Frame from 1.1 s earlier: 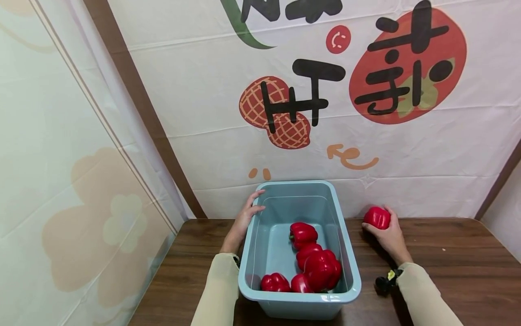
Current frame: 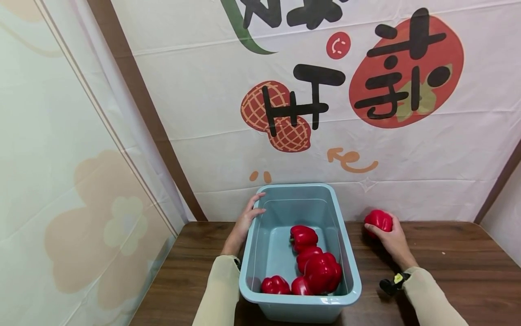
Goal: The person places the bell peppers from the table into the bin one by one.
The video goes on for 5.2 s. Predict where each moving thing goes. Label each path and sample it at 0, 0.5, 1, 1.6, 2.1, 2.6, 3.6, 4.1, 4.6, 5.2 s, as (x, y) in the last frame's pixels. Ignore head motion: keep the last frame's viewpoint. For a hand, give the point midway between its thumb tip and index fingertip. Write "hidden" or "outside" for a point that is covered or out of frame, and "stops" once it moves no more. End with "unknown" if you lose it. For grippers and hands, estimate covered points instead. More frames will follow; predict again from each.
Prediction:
red bell pepper: (379, 222) (379, 221) (377, 219) (370, 217) (365, 214) (361, 210) (360, 205) (358, 205) (356, 203) (351, 202)
right hand: (366, 216) (366, 216) (364, 214) (357, 211) (350, 209) (346, 206) (344, 200) (343, 199) (340, 199) (335, 198)

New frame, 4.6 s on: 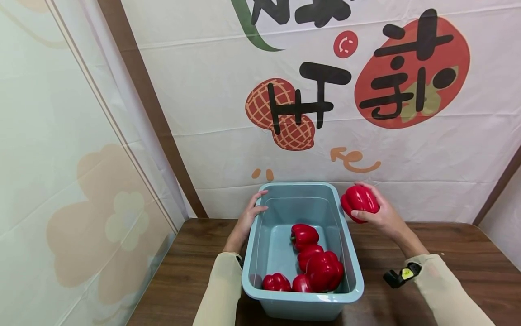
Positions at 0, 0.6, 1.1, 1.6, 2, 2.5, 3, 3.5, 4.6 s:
red bell pepper: (359, 203) (354, 201) (347, 202) (342, 202) (336, 203) (326, 206) (321, 209) (319, 211) (319, 214)
right hand: (343, 198) (338, 197) (332, 197) (326, 198) (319, 199) (309, 203) (303, 207) stops

